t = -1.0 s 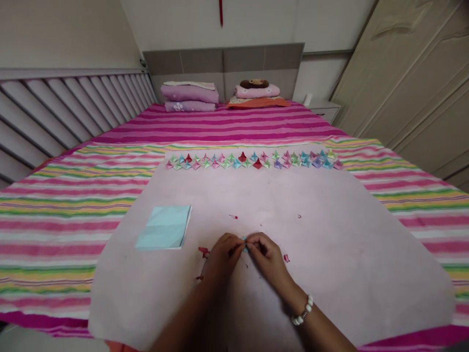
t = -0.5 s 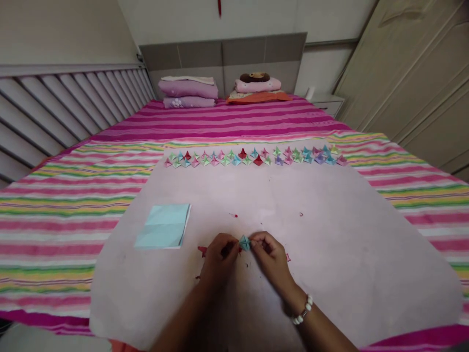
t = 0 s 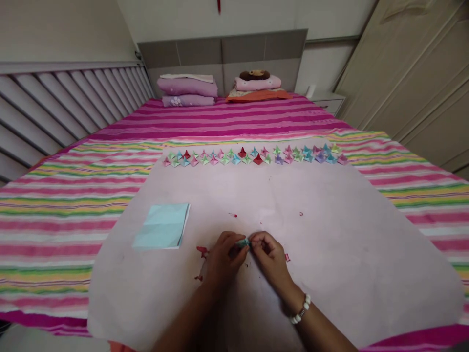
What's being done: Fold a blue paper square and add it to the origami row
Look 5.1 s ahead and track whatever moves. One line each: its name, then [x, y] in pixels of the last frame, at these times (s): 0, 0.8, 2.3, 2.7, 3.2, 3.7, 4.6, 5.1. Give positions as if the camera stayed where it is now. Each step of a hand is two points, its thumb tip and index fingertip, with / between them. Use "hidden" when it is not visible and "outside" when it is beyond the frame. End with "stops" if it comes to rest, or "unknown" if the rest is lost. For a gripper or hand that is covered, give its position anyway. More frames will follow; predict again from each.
small blue origami piece: [244, 242] [245, 243] [247, 243] [246, 241] [245, 243] [244, 242] [156, 171] [157, 171]
left hand: [243, 247]/[244, 240] [238, 246]/[241, 245] [233, 248]/[242, 250] [236, 248]/[241, 251] [236, 246]/[238, 247] [234, 246]/[238, 249] [152, 175]/[154, 177] [156, 171]/[154, 175]

